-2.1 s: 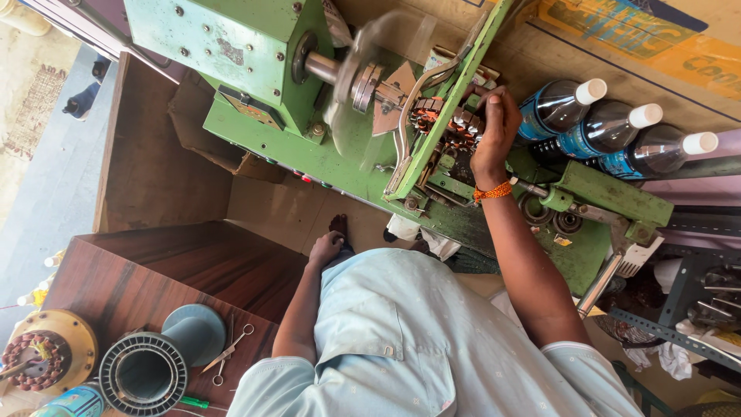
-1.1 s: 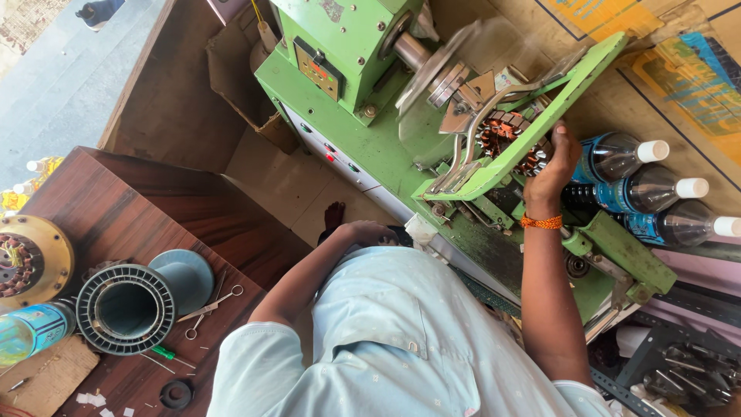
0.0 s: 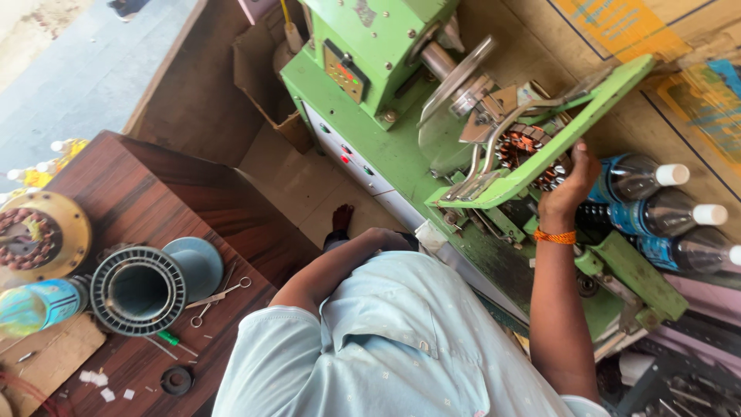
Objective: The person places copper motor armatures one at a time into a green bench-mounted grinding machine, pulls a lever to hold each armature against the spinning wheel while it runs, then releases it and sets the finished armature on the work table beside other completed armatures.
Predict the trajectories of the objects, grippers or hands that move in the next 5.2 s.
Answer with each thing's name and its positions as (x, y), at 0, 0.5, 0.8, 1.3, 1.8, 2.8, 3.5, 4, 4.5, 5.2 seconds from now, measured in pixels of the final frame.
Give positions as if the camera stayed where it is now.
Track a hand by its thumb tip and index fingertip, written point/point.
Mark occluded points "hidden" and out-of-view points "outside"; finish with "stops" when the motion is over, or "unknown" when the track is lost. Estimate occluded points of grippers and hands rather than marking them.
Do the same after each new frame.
copper-wound motor armature: (533, 155) (522, 154) (517, 154) (518, 155) (524, 154) (523, 155) (526, 156) (527, 156) (530, 152) (527, 147)
left hand: (408, 260)/(417, 258) (403, 255)/(407, 255) (395, 254)/(398, 242) (359, 235)/(359, 228) (361, 234)/(361, 229) (361, 234)/(361, 229) (361, 233)/(360, 228) (365, 231)/(366, 225) (366, 230)/(366, 223) (388, 252)/(405, 239)
right hand: (587, 147)/(583, 142) (576, 144)/(575, 140) (564, 144)/(548, 140) (569, 147)/(551, 156) (572, 146)/(556, 145) (574, 148)/(557, 165) (575, 147)/(559, 152) (581, 148)/(570, 146) (576, 146)/(561, 154) (572, 142)/(557, 153)

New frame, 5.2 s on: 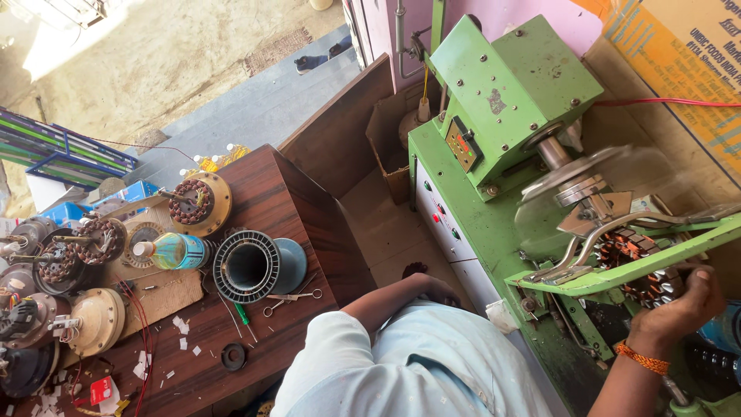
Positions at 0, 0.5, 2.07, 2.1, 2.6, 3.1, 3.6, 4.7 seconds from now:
copper-wound motor armature: (637, 265) (639, 265) (622, 289) (622, 289) (622, 289) (622, 289) (648, 303) (657, 305)
metal spindle wheel with curved arm: (574, 175) (574, 175) (565, 203) (564, 202) (556, 185) (552, 185) (553, 193) (554, 191)
left hand: (452, 323)/(473, 317) (473, 334)/(488, 331) (649, 223)/(641, 197) (649, 223)/(641, 197) (513, 305)/(547, 279) (522, 309)/(545, 284) (530, 307)/(547, 285) (477, 211)/(510, 237)
right hand: (697, 277)/(676, 284) (701, 272)/(681, 284) outside outside outside outside (629, 288)/(659, 268) (645, 279)/(668, 275)

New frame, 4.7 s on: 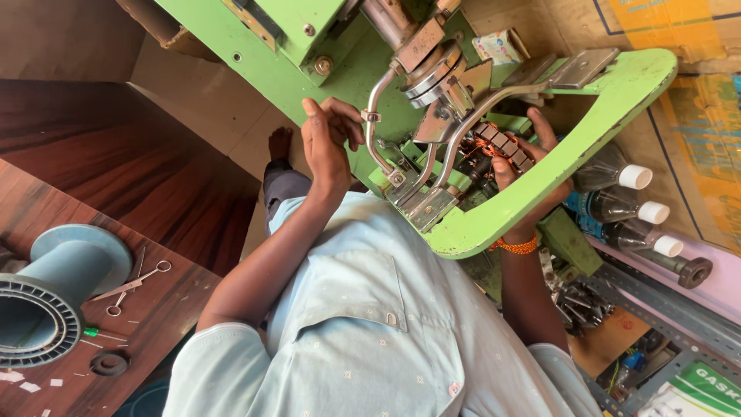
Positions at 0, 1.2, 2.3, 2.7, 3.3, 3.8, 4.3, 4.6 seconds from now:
copper-wound motor armature: (501, 148) (484, 135) (514, 165) (514, 167) (519, 161) (504, 156) (507, 141) (519, 140)
chrome lever handle: hidden (571, 319) (534, 316) (534, 316) (534, 316) (534, 316) (534, 316) hidden
left hand: (303, 107)/(355, 123) (445, 136)/(444, 94) (462, 156)/(470, 125) (464, 154)/(472, 120) (461, 142)/(465, 125) (451, 134)/(455, 109) (462, 128)/(451, 106) (473, 132)/(470, 102)
right hand: (496, 157)/(514, 134) (602, 325)/(587, 330) (629, 319)/(608, 302) (535, 195)/(557, 163) (513, 165)/(537, 145) (504, 173)/(528, 136) (516, 162)/(544, 133) (506, 162)/(527, 142)

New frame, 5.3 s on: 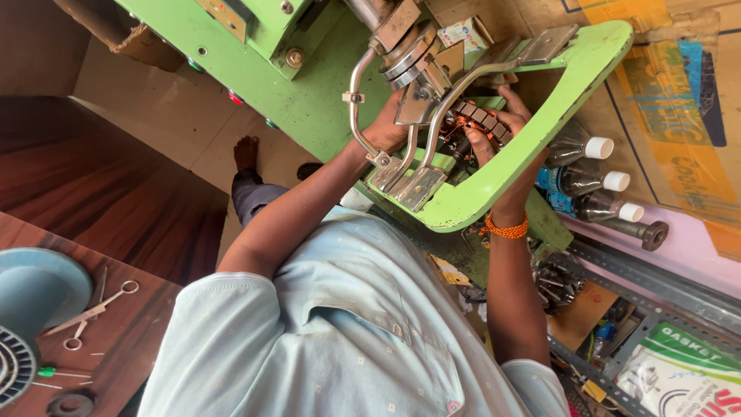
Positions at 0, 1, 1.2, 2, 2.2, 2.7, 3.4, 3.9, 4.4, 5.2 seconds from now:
copper-wound motor armature: (477, 126) (457, 137) (456, 134) (463, 124) (462, 123) (466, 122) (460, 120) (461, 116) (459, 114) (463, 121)
metal spindle wheel with curved arm: (369, 56) (369, 56) (369, 56) (369, 56) (362, 54) (388, 42) (361, 53) (365, 53) (382, 37) (382, 37)
left hand: (432, 110)/(437, 93) (414, 111)/(418, 99) (413, 110)/(417, 101) (411, 121)/(417, 106) (390, 70)/(403, 56) (359, 22)/(367, 14) (384, 154)/(370, 130) (381, 198)/(395, 158) (135, 64)/(151, 54) (152, 88)/(162, 70)
right hand: (468, 130)/(492, 113) (531, 306)/(500, 313) (511, 308)/(483, 307) (444, 118)/(467, 90) (441, 119)/(463, 91) (441, 118)/(462, 95) (439, 119)/(459, 95) (443, 111)/(463, 100) (451, 123)/(463, 108) (451, 106)/(462, 92)

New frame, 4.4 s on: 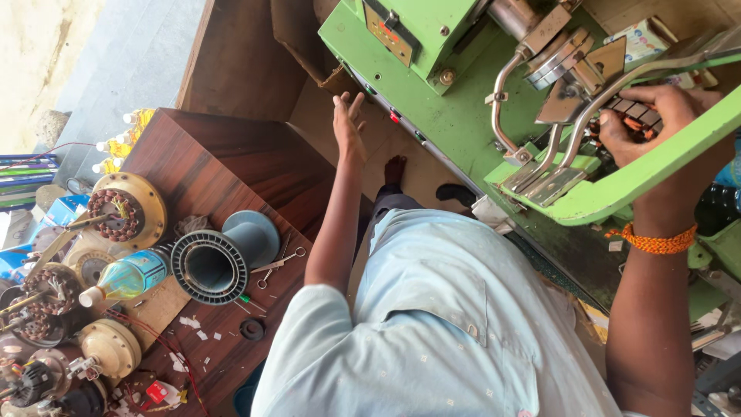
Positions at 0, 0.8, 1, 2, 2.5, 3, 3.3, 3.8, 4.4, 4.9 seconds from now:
copper-wound motor armature: (632, 122) (634, 125) (630, 126) (616, 127) (612, 127) (605, 126) (609, 125) (612, 122) (626, 126) (627, 124)
left hand: (336, 91)/(347, 85) (343, 109)/(351, 97) (366, 143)/(367, 137) (421, 177)/(423, 169) (420, 165)/(422, 162) (433, 181)/(433, 178) (419, 184)/(420, 181) (423, 187)/(424, 181) (421, 183)/(417, 182) (426, 174)/(420, 182)
right hand: (621, 133)/(639, 114) (619, 110)/(635, 94) (615, 108)/(632, 94) (729, 124)/(685, 95) (721, 130)/(698, 108) (695, 117)/(680, 110) (680, 118)/(663, 112) (694, 119)/(662, 113) (645, 148)/(669, 125) (642, 141)/(664, 124)

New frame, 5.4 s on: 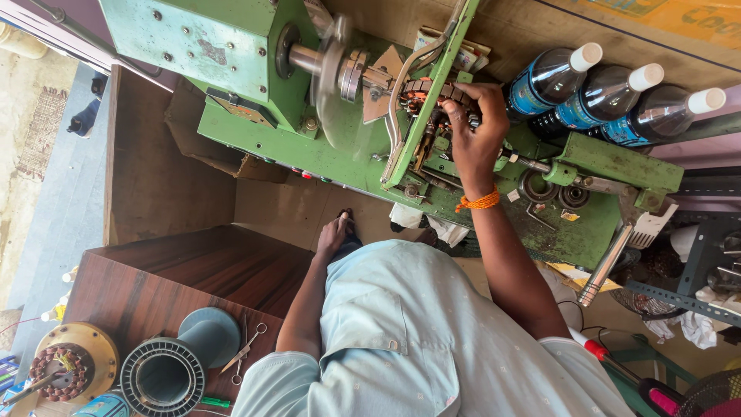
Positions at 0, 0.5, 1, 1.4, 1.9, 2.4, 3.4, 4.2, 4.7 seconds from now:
left hand: (348, 208)/(354, 219) (348, 208)/(354, 220) (352, 204)/(357, 214) (353, 202)/(357, 213) (354, 202)/(359, 214) (354, 202)/(359, 214) (354, 201)/(360, 213) (342, 201)/(351, 214) (343, 194)/(352, 206)
right hand: (446, 97)/(459, 85) (497, 109)/(490, 97) (488, 118)/(482, 111) (470, 125)/(479, 110) (466, 126)/(475, 114) (467, 126)/(479, 116) (468, 121)/(476, 115) (483, 60)/(475, 71) (504, 63)/(483, 64)

